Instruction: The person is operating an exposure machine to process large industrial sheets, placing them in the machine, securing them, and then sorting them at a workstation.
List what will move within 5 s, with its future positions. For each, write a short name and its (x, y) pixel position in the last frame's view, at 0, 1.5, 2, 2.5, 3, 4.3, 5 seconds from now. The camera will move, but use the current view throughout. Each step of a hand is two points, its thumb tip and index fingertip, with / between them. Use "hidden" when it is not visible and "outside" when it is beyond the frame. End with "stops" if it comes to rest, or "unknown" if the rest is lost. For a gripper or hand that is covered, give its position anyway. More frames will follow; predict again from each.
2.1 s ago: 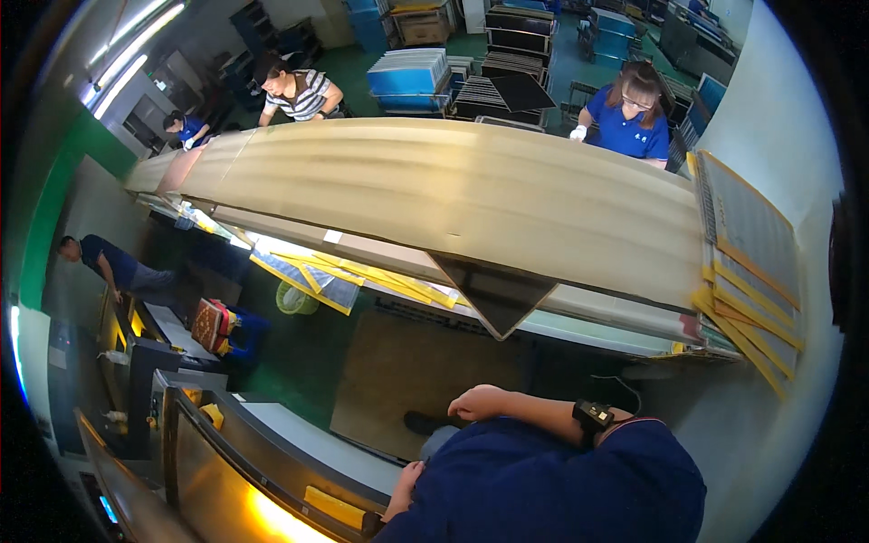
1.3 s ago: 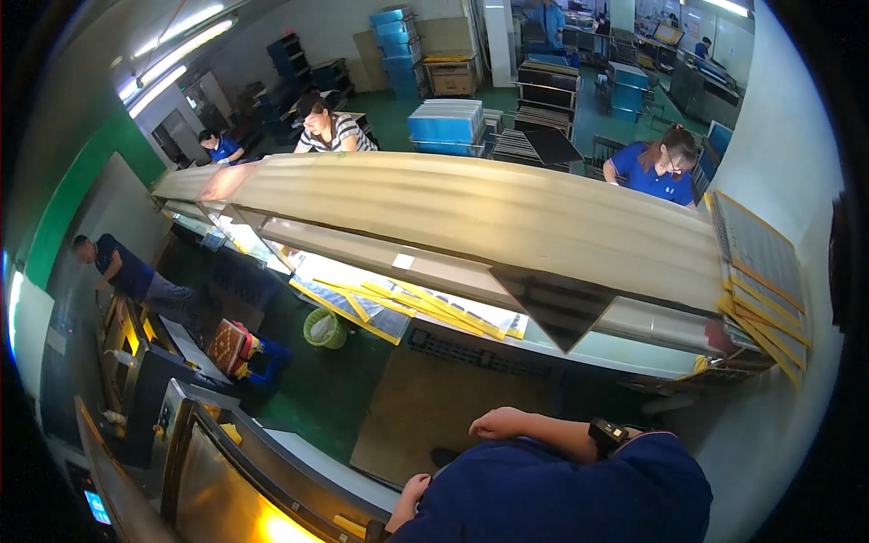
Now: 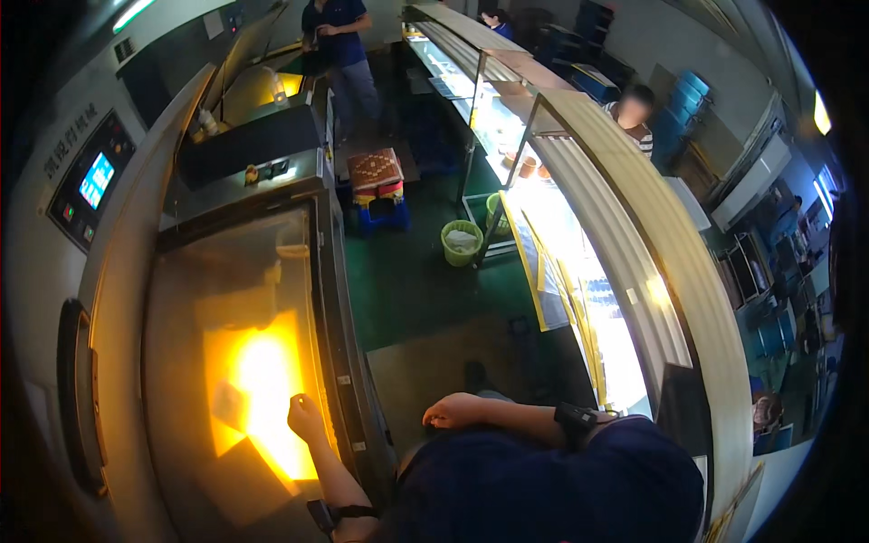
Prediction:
pale green patterned circuit sheet: hidden (586, 135) (289, 273) (225, 374) (211, 373) stops
metal-framed clear lid with black handle: (125, 292) (125, 292) (125, 292) (141, 376) (245, 410) (264, 429) (264, 429)
left hand: (303, 396)/(302, 397) (303, 414)/(297, 414) (154, 411)/(135, 394) (121, 530)/(111, 500) (373, 496)/(379, 463) (460, 425)/(469, 414) (401, 457)/(400, 475)
right hand: (435, 422)/(426, 421) (598, 195)/(590, 180) (370, 256)/(355, 255) (281, 370)/(263, 371) (355, 332)/(347, 343) (109, 196)/(95, 185) (258, 304)/(240, 299)

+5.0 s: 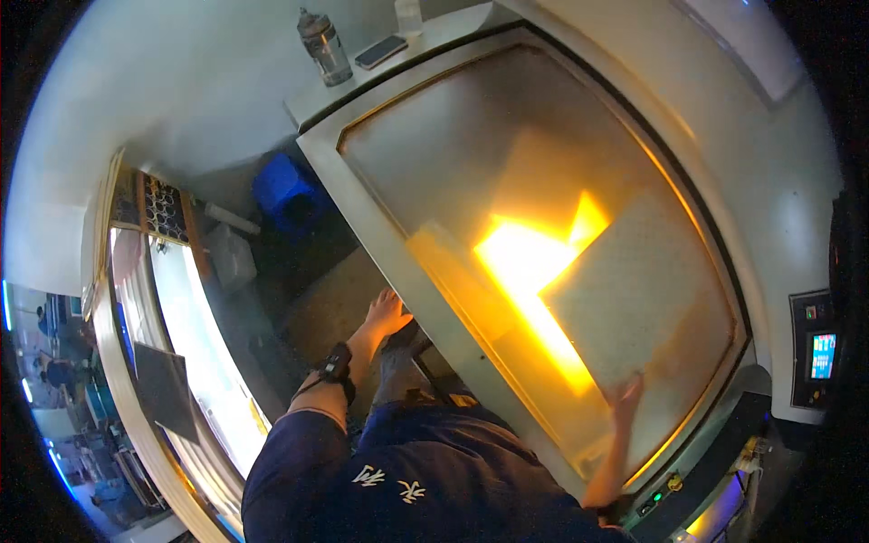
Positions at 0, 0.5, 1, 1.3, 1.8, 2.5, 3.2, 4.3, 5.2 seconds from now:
yellow squeegee with blue edge: hidden hidden (408, 310) (435, 397) (537, 399) (662, 205) (540, 424) (546, 410) (522, 355)
left hand: (410, 314)/(403, 291) (412, 294)/(412, 281) (395, 312)/(399, 303) (372, 383)/(382, 376) (492, 366)/(529, 358) (629, 172)/(650, 171) (497, 397)/(531, 387) (484, 366)/(520, 369) (454, 310)/(499, 304)
right hand: (618, 384)/(639, 371) (553, 412)/(570, 403) (514, 430)/(544, 424) (463, 479)/(496, 474) (561, 451)/(574, 431) (689, 259)/(690, 229) (562, 472)/(572, 447) (579, 443)/(595, 423) (625, 487)/(646, 500)

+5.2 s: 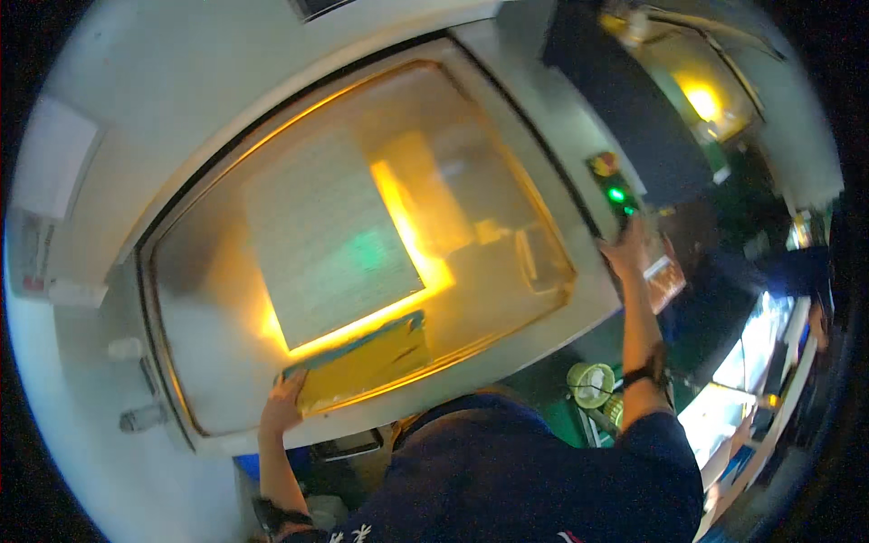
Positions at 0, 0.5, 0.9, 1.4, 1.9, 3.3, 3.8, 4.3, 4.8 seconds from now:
yellow squeegee with blue edge: (356, 364) (306, 163) (394, 222) (432, 354) (406, 389) (376, 355) hidden hidden hidden
metal-framed clear lid with black handle: hidden hidden hidden hidden hidden (311, 247) (288, 348) (238, 381) (208, 465)
left hand: (300, 409)/(305, 371) (274, 218)/(267, 188) (342, 266)/(342, 231) (377, 406)/(386, 369) (378, 438)/(363, 412) (304, 344)/(318, 340) (262, 408)/(274, 421) (178, 408)/(211, 399) (123, 406)/(147, 368)
right hand: (602, 243)/(635, 212) (624, 257)/(651, 220) (608, 250)/(641, 212) (612, 238)/(641, 214) (537, 433)/(529, 429) (454, 456)/(465, 446) (428, 459)/(437, 454) (412, 468)/(423, 464) (383, 518)/(395, 514)

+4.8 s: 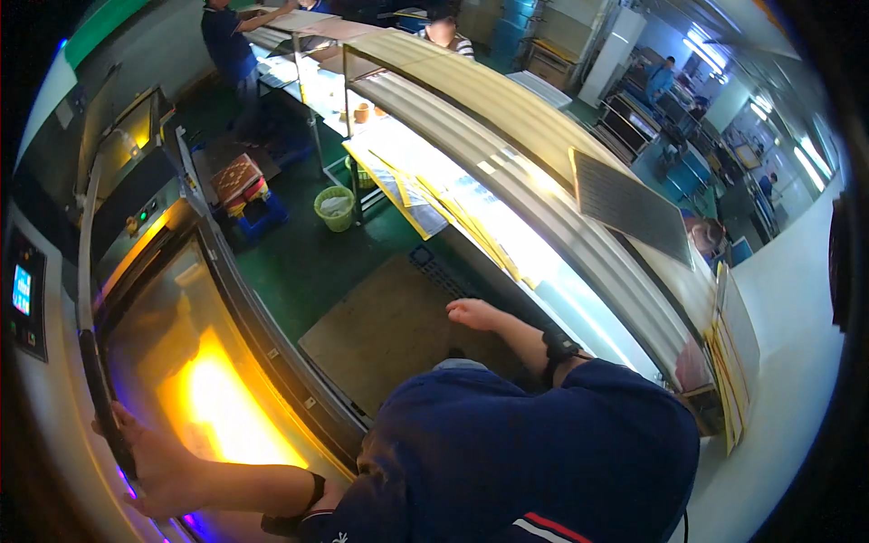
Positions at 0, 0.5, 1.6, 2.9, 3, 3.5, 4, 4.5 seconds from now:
dark rectangular circuit sheet: (630, 206) (639, 207) (330, 322) (269, 520) (274, 525) stops
metal-framed clear lid with black handle: (92, 333) (82, 313) (179, 514) (124, 452) (135, 446) (243, 451) (237, 458) (240, 463)
left hand: (116, 486)/(102, 440) (89, 470)/(88, 440) (355, 385)/(344, 380) (319, 496)/(300, 499) (317, 494)/(297, 502) (338, 411)/(316, 399) (330, 479)/(313, 493) (334, 478)/(316, 492)
right hand: (450, 316)/(449, 310) (585, 211)/(575, 206) (483, 331)/(469, 325) (126, 427)/(109, 415) (146, 424)/(129, 413) (341, 368)/(331, 364) (352, 360)/(342, 353) (346, 360)/(340, 359)

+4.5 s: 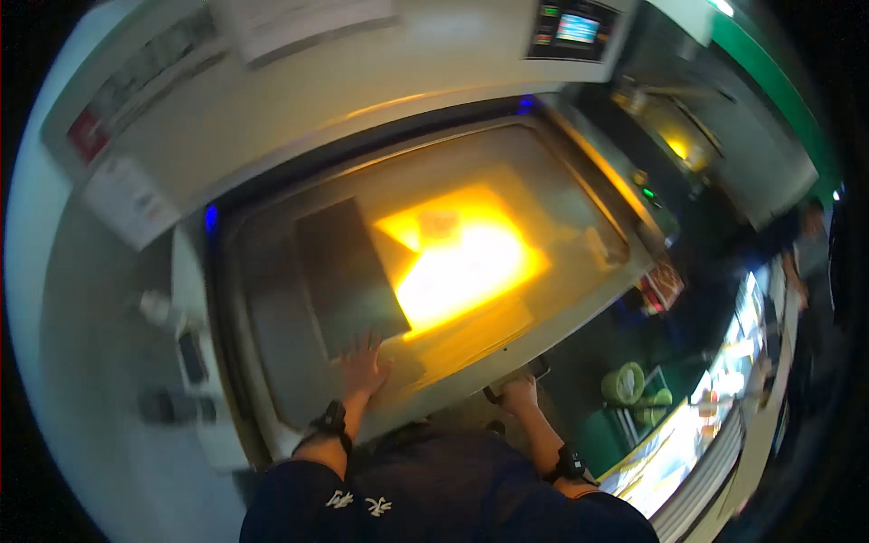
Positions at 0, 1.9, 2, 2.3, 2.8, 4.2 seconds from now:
yellow squeegee with blue edge: hidden (574, 387) (584, 390) (633, 358) (431, 377) (418, 387)
metal-framed clear lid with black handle: (421, 265) (444, 257) stops
left hand: (392, 361)/(378, 335) (452, 376)/(437, 355) (450, 377)/(434, 356) (451, 373)/(433, 352) (389, 411)/(380, 382) (377, 423)/(375, 389)
right hand: (504, 401)/(506, 394) (591, 424)/(586, 419) (597, 430)/(594, 425) (635, 409)/(635, 399) (479, 361)/(460, 354) (471, 366)/(448, 355)

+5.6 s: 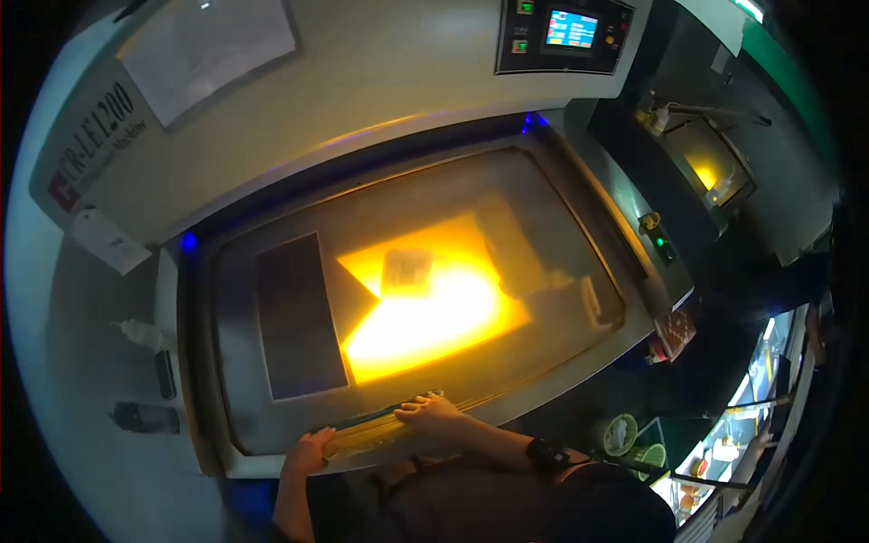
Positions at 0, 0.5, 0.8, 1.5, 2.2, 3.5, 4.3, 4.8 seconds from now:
yellow squeegee with blue edge: (373, 433) (487, 386) (491, 381) (499, 374) (486, 384) (390, 414) (388, 332) (441, 390)
left hand: (332, 459)/(336, 429) (446, 415)/(448, 388) (459, 417)/(451, 388) (459, 406)/(459, 375) (455, 423)/(448, 388) (336, 442)/(344, 413) (334, 363)/(346, 338) (394, 433)/(398, 402)
right hand: (418, 423)/(398, 408) (547, 374)/(532, 353) (637, 278)/(658, 253) (646, 264)/(664, 245) (625, 260)/(646, 242) (518, 439)/(529, 411) (504, 530)/(503, 520) (559, 464)/(552, 467)

